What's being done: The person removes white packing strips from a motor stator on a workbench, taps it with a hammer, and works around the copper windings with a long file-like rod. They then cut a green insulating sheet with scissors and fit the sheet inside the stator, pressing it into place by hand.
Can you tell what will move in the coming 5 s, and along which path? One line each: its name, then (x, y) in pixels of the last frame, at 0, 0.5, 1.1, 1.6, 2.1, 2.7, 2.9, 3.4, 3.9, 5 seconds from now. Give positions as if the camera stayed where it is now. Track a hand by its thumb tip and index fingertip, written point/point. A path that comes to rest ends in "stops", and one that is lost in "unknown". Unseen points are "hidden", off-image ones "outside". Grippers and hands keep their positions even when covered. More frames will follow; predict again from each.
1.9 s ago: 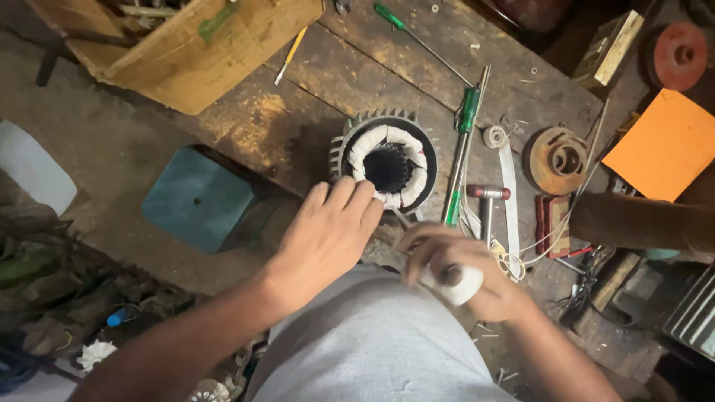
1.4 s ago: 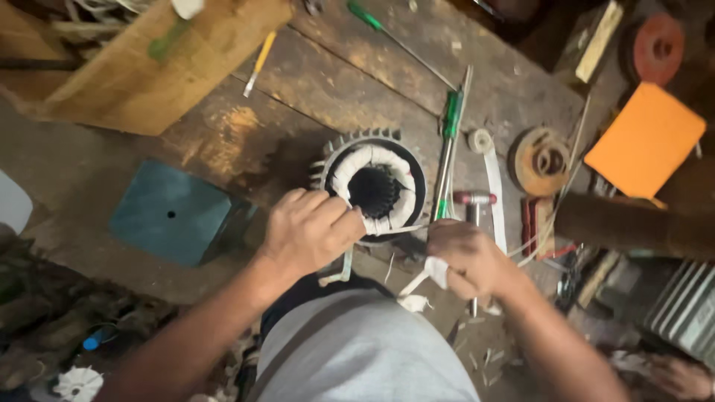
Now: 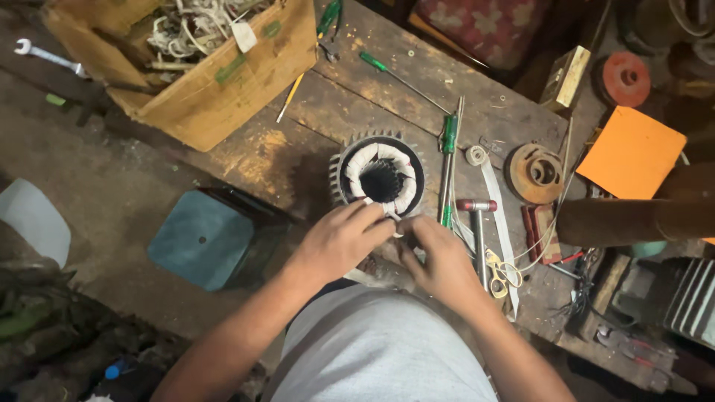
brass-handled scissors: (490, 262) (490, 262) (490, 262) (502, 268) (556, 285) (407, 239) (431, 256) (450, 284) (415, 242) (516, 272)
loose white cloth tape strips: (391, 216) (401, 228) (346, 240) (345, 234) (345, 243) (383, 261) (375, 299) hidden hidden (180, 199)
left hand: (379, 239)/(387, 228) (388, 229)/(388, 218) (330, 249)/(329, 237) (342, 238)/(339, 228) (337, 245)/(335, 236) (359, 276)/(374, 262) (344, 264)/(362, 258) (416, 215)/(402, 206) (400, 217)/(397, 211) (200, 197)/(182, 199)
right hand: (400, 250)/(403, 231) (412, 217)/(425, 224) (510, 235)/(513, 234) (508, 289)/(524, 272) (531, 315)/(528, 319) (392, 278)/(430, 261) (410, 290)/(440, 289) (427, 319)/(461, 316) (397, 280)/(438, 268) (437, 234)/(451, 211)

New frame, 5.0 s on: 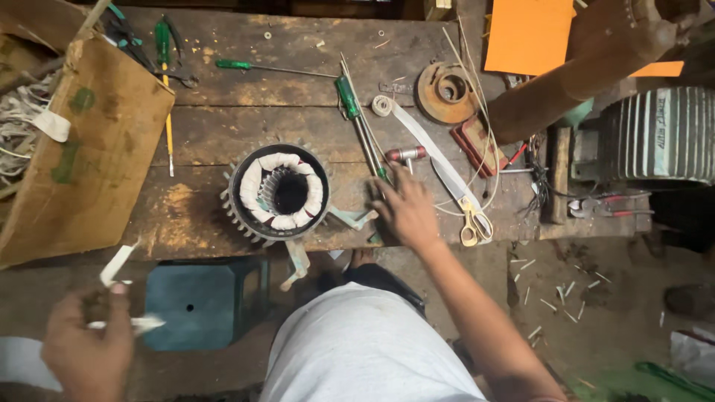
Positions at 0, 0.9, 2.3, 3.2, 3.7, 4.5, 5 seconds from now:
finned motor stator: (279, 193) (279, 193) (279, 193) (273, 188) (258, 167) (211, 129) (201, 132)
loose white cloth tape strips: (121, 293) (27, 319) (477, 90) stops
small red-headed hammer: (409, 170) (419, 167) (429, 171) stops
left hand: (116, 292)/(101, 304) outside (481, 328)/(496, 283) (357, 355)/(353, 301) (305, 218)/(305, 178) (199, 115)/(165, 92) (209, 90)/(188, 47)
right hand: (372, 200)/(375, 171) (416, 200)/(418, 176) (447, 246)/(453, 223) (352, 230)/(356, 191) (354, 200)/(372, 181) (205, 75)/(210, 43) (221, 61)/(254, 31)

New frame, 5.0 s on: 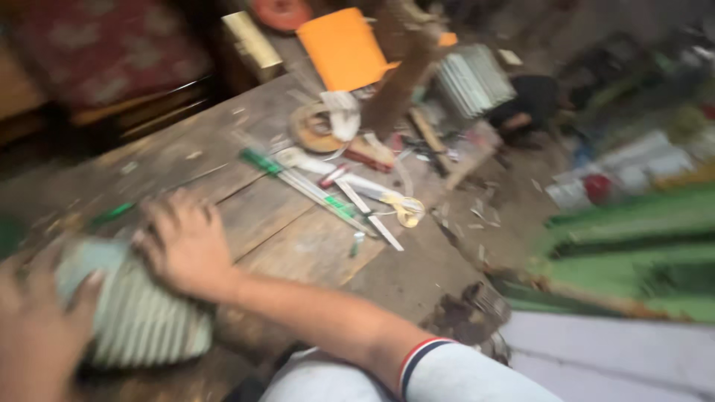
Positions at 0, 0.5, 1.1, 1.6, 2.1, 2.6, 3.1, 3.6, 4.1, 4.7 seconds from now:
finned motor stator: (134, 304) (167, 254) (133, 258) (244, 319) (258, 327) (264, 321) (255, 307) (255, 294) (257, 326) (249, 339)
left hand: (106, 259)/(55, 234) (113, 227)/(60, 215) (86, 234)/(48, 226) (288, 348)/(234, 356) (142, 344)/(126, 340) (302, 361)/(283, 357) (259, 369)/(246, 359) (239, 312)/(234, 303) (259, 316)/(240, 318) (241, 316)/(236, 307)
right hand: (110, 227)/(127, 181) (104, 198)/(86, 181) (75, 184)/(89, 175) (299, 318)/(276, 285) (290, 278)/(255, 236) (190, 220)/(174, 254) (310, 250)/(289, 257) (322, 219)/(313, 213) (326, 216)/(309, 193) (315, 212)/(314, 203)

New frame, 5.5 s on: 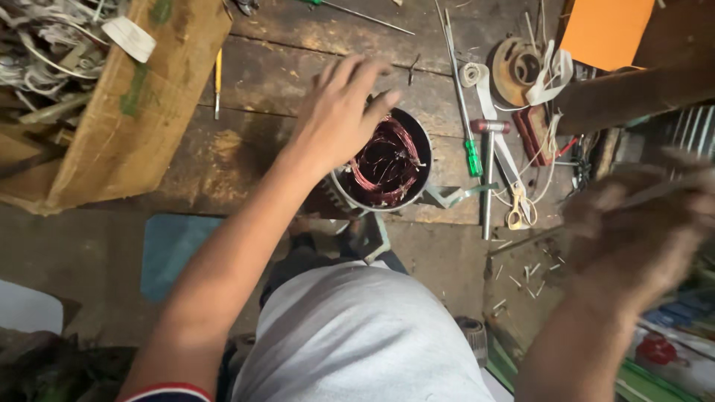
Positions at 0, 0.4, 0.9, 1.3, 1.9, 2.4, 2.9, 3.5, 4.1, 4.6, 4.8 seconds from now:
long screwdriver with large dark green handle: (547, 234) (552, 252) (500, 184) (521, 233) (511, 219) (510, 237) (485, 190) (497, 281) (464, 290) (469, 252) (464, 230)
left hand: (396, 102)/(385, 73) (413, 108)/(389, 95) (413, 109)/(391, 91) (412, 111)/(388, 99) (397, 107)/(375, 103) (399, 104)/(377, 102) stops
right hand: (660, 217)/(643, 200) (711, 327)/(700, 312) (624, 212)/(615, 201) (649, 318)/(640, 303) (631, 300)/(618, 287) (642, 329)/(629, 314) (598, 273)/(582, 262) (621, 390)/(605, 373) (574, 380)/(561, 373) (573, 370)/(553, 342) (573, 330)/(548, 302)

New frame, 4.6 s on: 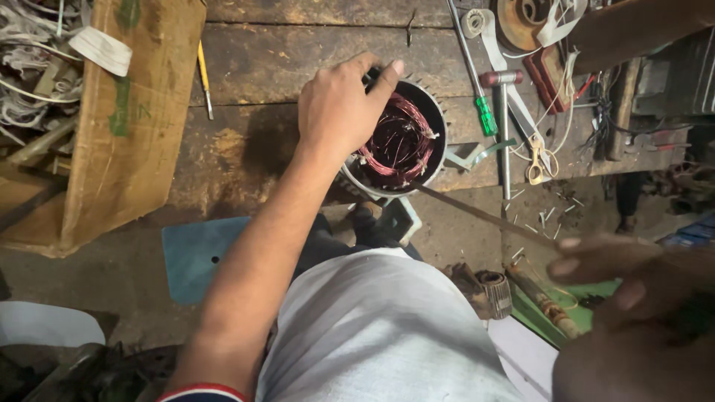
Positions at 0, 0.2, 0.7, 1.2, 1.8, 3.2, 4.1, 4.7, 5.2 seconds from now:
long screwdriver with large dark green handle: (503, 223) (498, 203) (497, 287) (511, 222) (496, 264) (425, 144) (544, 214) (492, 174) (474, 113)
left hand: (402, 64)/(378, 63) (402, 66)/(379, 67) (409, 73)/(387, 77) (395, 62)/(377, 67) (393, 60)/(373, 69) (387, 58)/(380, 66) (391, 57)/(380, 59) (392, 61)/(380, 62) (396, 58)/(383, 61)
right hand: (624, 327)/(600, 302) (623, 290)/(593, 264) (626, 379)/(597, 350) (648, 316)/(599, 291) (653, 353)/(607, 325) (473, 9)/(456, 35) outside/(702, 280) (653, 127)/(578, 168) unknown

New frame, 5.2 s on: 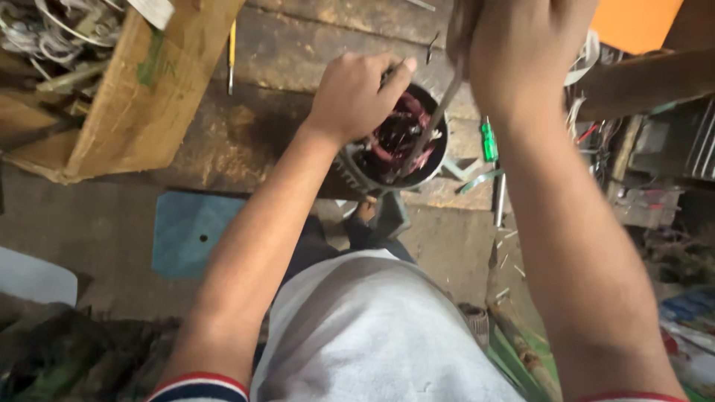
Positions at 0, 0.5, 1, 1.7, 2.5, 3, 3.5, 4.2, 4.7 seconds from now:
finned motor stator: (394, 137) (389, 135) (398, 136) (407, 135) (404, 132) (402, 132) (403, 127) (403, 138) (411, 132)
long screwdriver with large dark green handle: (475, 123) (472, 90) (578, 163) (552, 82) (491, 38) (491, 86) outside (468, 135) (511, 8)
left hand: (414, 66)/(401, 68) (410, 72)/(395, 68) (427, 52)/(411, 48) (404, 119)/(383, 94) (407, 118)/(386, 98) (410, 119)/(386, 101) (413, 121)/(385, 106) (412, 127)/(379, 93) (396, 135)/(386, 99)

